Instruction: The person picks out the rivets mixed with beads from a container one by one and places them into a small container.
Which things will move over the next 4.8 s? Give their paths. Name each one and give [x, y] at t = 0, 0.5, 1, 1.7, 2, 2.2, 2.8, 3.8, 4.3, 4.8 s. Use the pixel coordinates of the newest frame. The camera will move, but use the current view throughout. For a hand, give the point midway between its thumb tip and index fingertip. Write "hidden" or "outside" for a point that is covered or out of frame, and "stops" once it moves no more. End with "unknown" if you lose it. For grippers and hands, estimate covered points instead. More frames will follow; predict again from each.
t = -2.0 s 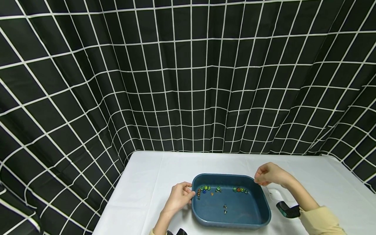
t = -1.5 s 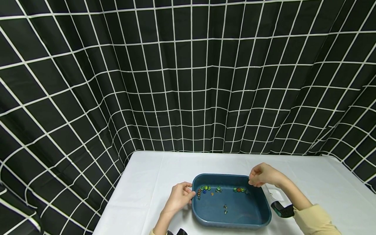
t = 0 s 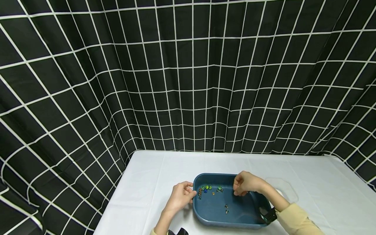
right hand: [238, 193] [233, 196] [231, 199] [230, 202] [230, 204] [230, 204] [229, 205] [229, 206] [229, 205] [230, 201]

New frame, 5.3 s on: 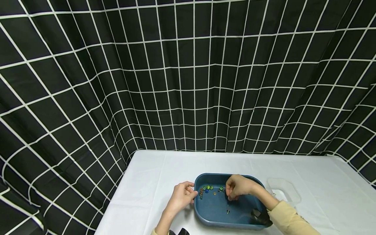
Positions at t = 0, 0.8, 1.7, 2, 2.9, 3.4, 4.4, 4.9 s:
right hand: [233, 198] [239, 190] [250, 183] [253, 180] [271, 181] [276, 182] [281, 186] [283, 186]

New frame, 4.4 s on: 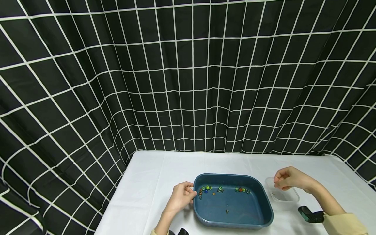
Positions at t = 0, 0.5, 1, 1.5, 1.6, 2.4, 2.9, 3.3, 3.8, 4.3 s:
right hand: [280, 186] [281, 186] [282, 187] [277, 184] [276, 184] [262, 182] [256, 182] [251, 183] [246, 185] [242, 189]

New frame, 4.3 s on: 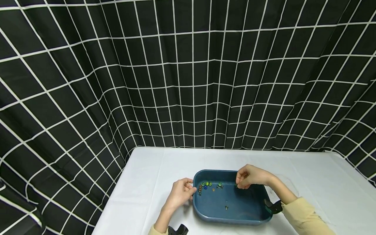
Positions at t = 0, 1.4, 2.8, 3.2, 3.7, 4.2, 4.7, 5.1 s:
right hand: [242, 186] [233, 195] [230, 205] [230, 206] stops

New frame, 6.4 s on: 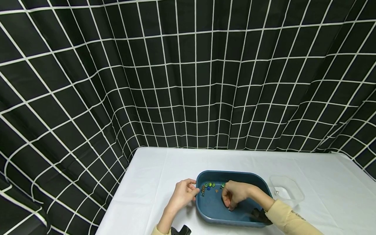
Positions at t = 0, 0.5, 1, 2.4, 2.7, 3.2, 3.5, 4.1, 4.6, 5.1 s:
small metal rivet: [229, 209] [229, 209] [229, 208] [229, 207] [230, 204] [233, 200] [236, 198] [242, 193] [247, 191] [254, 189]
right hand: [233, 209] [232, 209] [233, 209] [233, 206] [234, 204] [237, 200] [239, 198] [246, 193] [251, 191] [258, 188]

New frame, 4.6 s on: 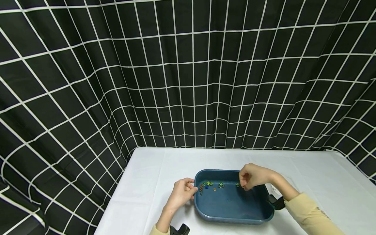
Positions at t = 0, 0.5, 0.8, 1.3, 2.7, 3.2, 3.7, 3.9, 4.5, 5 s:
small metal rivet: [244, 189] [251, 187] [255, 185] hidden hidden hidden hidden hidden hidden hidden
right hand: [248, 188] [255, 186] [259, 185] [268, 183] [280, 186] [281, 185] [283, 186] [282, 185] [280, 183] [271, 181]

